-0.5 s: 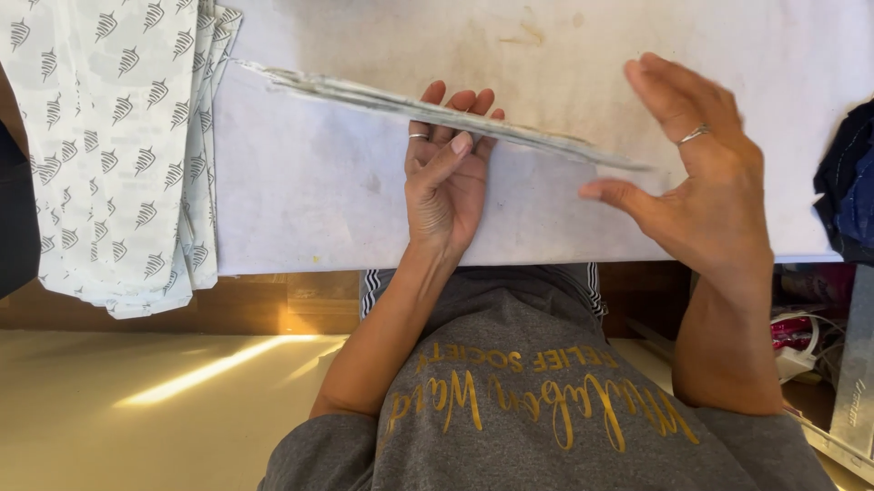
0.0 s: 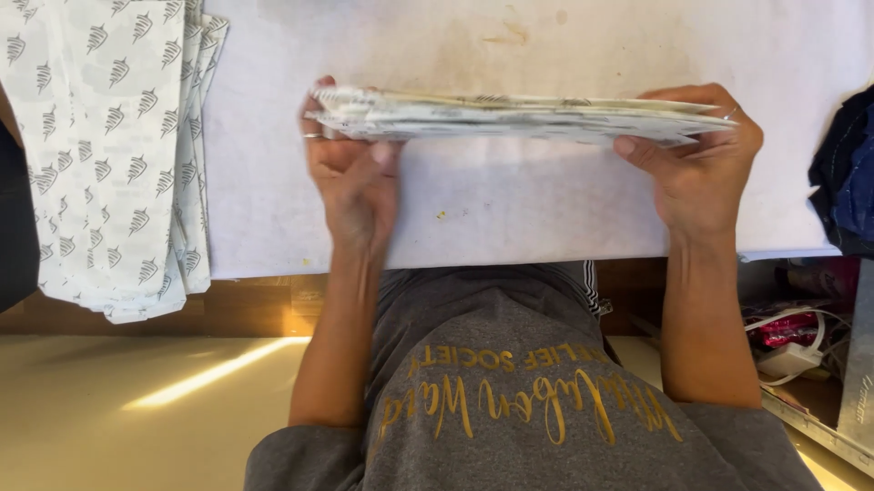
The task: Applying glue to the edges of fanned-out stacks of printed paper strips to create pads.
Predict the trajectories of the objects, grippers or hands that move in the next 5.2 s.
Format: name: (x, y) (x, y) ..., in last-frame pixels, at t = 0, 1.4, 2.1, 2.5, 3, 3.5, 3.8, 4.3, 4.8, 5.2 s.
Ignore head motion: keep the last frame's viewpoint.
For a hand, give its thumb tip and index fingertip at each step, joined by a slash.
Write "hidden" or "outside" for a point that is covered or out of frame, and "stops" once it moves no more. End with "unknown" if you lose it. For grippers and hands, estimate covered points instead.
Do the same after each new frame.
stack of white leaf-printed strips: (519, 117) (535, 143) (529, 134) (532, 132) (528, 126) (530, 124) (528, 142) (538, 164) (488, 234) (504, 255)
left hand: (395, 151)/(340, 86) (470, 150)/(422, 70) (468, 142)/(423, 71) (467, 143)/(420, 70) (467, 142)/(422, 73) (465, 138)/(427, 78) (449, 138)/(427, 107) (441, 168)/(420, 128) (702, 427)/(682, 319) (678, 341)/(678, 372)
right hand: (614, 143)/(652, 105) (697, 173)/(760, 95) (691, 131)/(700, 131) (701, 120)/(708, 120) (678, 143)/(688, 138) (658, 169)/(716, 83) (651, 150)/(669, 138) (664, 167)/(695, 153) (715, 289)/(704, 297) (689, 327)/(706, 355)

